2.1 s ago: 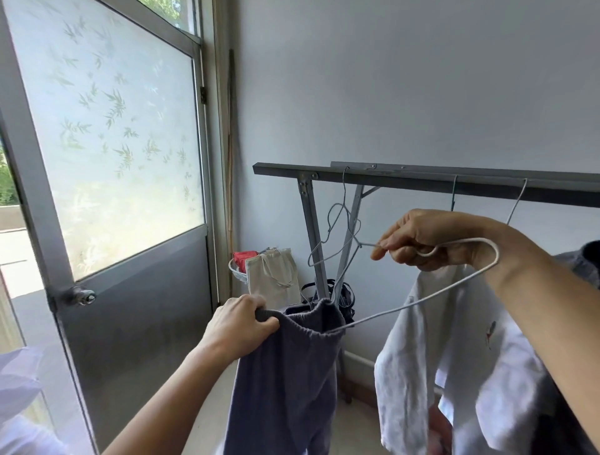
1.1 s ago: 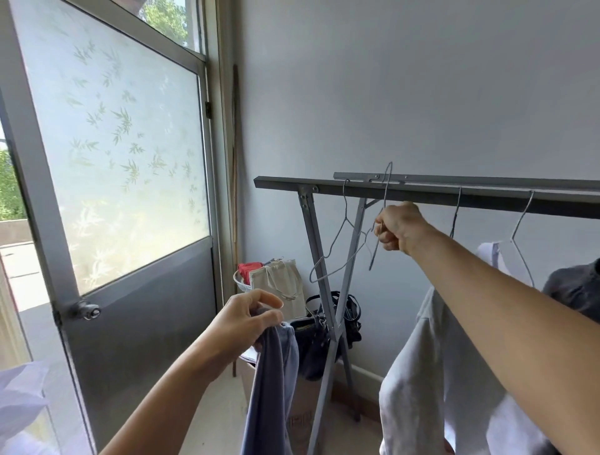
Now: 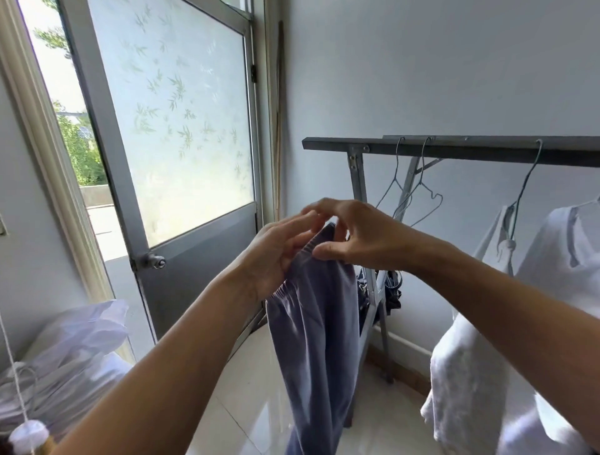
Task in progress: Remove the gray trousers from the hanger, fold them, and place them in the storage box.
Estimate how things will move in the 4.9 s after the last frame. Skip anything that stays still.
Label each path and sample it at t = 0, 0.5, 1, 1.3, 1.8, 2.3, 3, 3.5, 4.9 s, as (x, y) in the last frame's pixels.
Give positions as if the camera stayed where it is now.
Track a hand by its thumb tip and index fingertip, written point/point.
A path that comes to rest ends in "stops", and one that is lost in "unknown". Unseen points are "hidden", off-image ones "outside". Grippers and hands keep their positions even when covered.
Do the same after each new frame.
gray trousers: (317, 333) (319, 332) (321, 337) (318, 330) (314, 355) (332, 361) (321, 368) (330, 335) (314, 354)
left hand: (319, 217)/(330, 224) (300, 287)/(297, 288) (279, 250)/(271, 253) (291, 244)/(281, 222) (321, 243)/(271, 255) (325, 254)/(314, 272) (301, 223)/(307, 255) (320, 218)/(326, 219) (304, 261)/(310, 265)
right hand: (312, 255)/(301, 225) (349, 241)/(356, 232) (368, 257)/(390, 257) (363, 243)/(364, 220) (350, 243)/(360, 239) (320, 251)/(343, 262) (322, 257)/(326, 246) (346, 238)/(339, 228) (378, 235)/(325, 264)

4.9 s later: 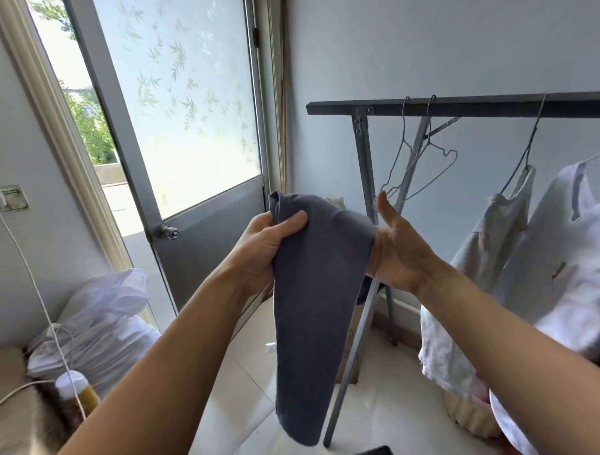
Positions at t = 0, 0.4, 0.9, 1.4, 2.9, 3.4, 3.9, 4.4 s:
gray trousers: (317, 300) (312, 280) (309, 285) (314, 286) (321, 285) (316, 291) (334, 317) (335, 346)
left hand: (306, 216)/(313, 221) (296, 213)/(301, 215) (293, 225)/(290, 205) (292, 234)/(292, 231) (308, 273)/(307, 279) (299, 255)/(290, 251) (335, 308)/(313, 267) (330, 347)/(311, 312)
right hand: (378, 191)/(328, 222) (332, 233)/(362, 180) (330, 219)/(340, 195) (335, 218)/(332, 219) (347, 205)/(334, 217) (357, 256)/(368, 232) (350, 289)/(381, 242) (346, 340)/(336, 346)

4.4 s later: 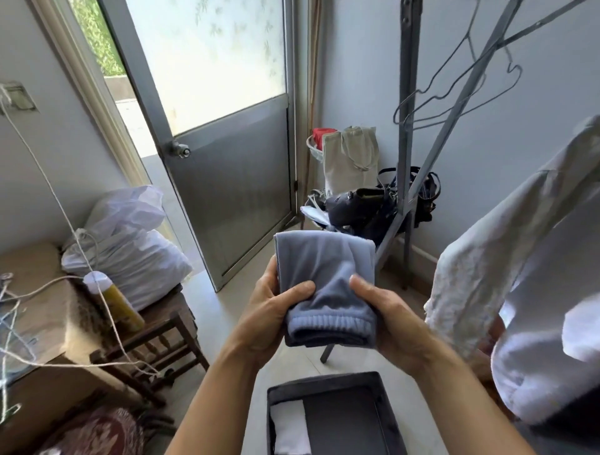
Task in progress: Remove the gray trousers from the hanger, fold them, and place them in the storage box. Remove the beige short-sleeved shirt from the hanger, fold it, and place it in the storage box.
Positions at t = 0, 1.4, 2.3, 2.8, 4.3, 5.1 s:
gray trousers: (326, 289) (293, 419) (277, 407) (277, 407) hidden hidden
beige shirt: (502, 244) (502, 244) (502, 244) (502, 244) (498, 249) (463, 261)
left hand: (321, 288)/(307, 249) (288, 438)/(288, 423) (296, 401)/(296, 394) (321, 343)/(323, 337) (450, 176)/(468, 169) outside/(545, 167)
right hand: (340, 284)/(332, 287) (306, 430)/(312, 426) (301, 398)/(299, 392) (330, 344)/(325, 338) outside (546, 82)/(522, 80)

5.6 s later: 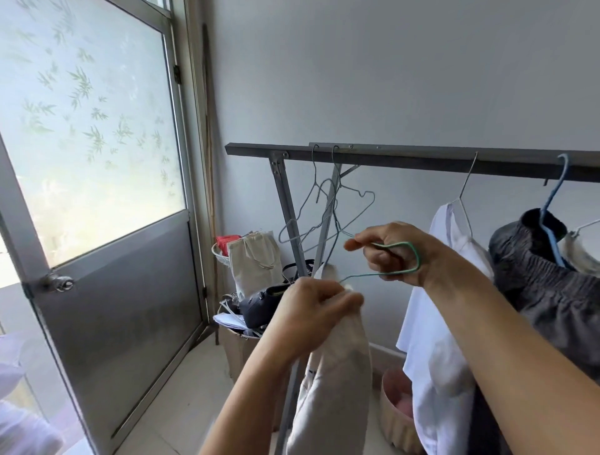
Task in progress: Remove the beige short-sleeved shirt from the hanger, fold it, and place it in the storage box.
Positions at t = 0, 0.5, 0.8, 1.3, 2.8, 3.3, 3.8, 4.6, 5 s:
beige shirt: (333, 375) (300, 357) (276, 342) (288, 355) (267, 361) (275, 361) (277, 376) (276, 355) (247, 364)
green wire hanger: (361, 249) (400, 198) (387, 214) (374, 223) stops
left hand: (364, 297)/(348, 315) (306, 267)/(311, 282) (284, 253)/(292, 269) (258, 240)/(290, 257) (194, 274)/(195, 284) (222, 255)/(224, 277) (266, 264)/(271, 279) (284, 267)/(276, 271) (302, 247)/(277, 265)
right hand: (358, 240)/(346, 251) (398, 193)/(388, 197) (389, 215)/(379, 216) (291, 242)/(291, 247) (331, 252)/(333, 260) (307, 251)/(309, 262) (273, 259)/(276, 274) (282, 259)/(275, 265) (300, 276)/(296, 285)

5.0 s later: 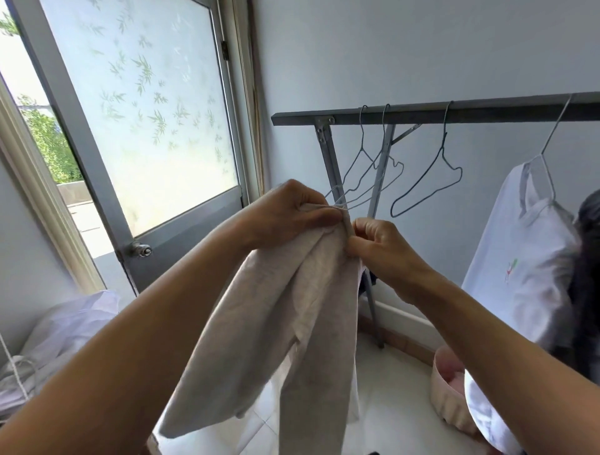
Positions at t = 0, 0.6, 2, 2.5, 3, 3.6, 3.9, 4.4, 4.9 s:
beige shirt: (295, 324) (304, 282) (307, 295) (322, 301) (315, 331) (316, 323) (321, 337) (320, 315) (329, 314)
left hand: (347, 211)/(322, 230) (309, 189)/(284, 210) (314, 156)/(297, 164) (310, 252)/(288, 216) (308, 272)/(283, 220) (291, 257)/(284, 264) (269, 236)/(289, 252) (302, 286)/(304, 288) (313, 313)/(296, 254)
right hand: (345, 242)/(341, 250) (343, 213)/(340, 238) (310, 236)/(308, 248) (324, 214)/(321, 231) (327, 265)/(322, 243) (332, 263)/(341, 268) (330, 224)/(336, 243) (351, 244)/(322, 259) (347, 261)/(337, 267)

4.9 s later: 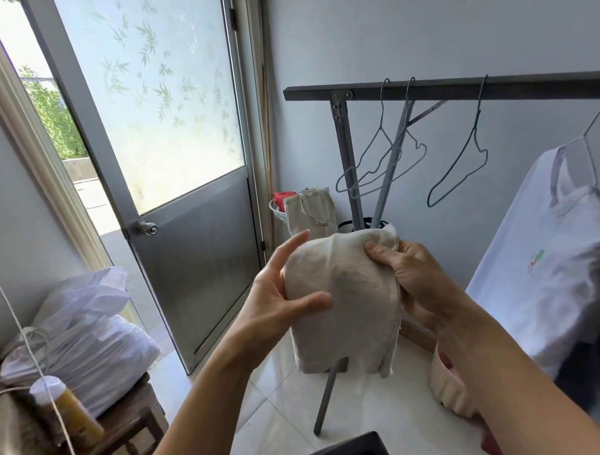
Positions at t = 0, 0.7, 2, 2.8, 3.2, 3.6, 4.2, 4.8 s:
beige shirt: (344, 300) (342, 307) (345, 356) (293, 414) (297, 454) outside outside outside
left hand: (328, 299)/(312, 237) (307, 273)/(305, 266) (299, 327)/(309, 334) (278, 403)/(288, 415) (279, 441)/(293, 446) outside outside outside
right hand: (365, 245)/(354, 252) (362, 232)/(341, 253) (368, 310)/(363, 332) outside/(290, 454) (299, 439)/(295, 452) outside outside outside

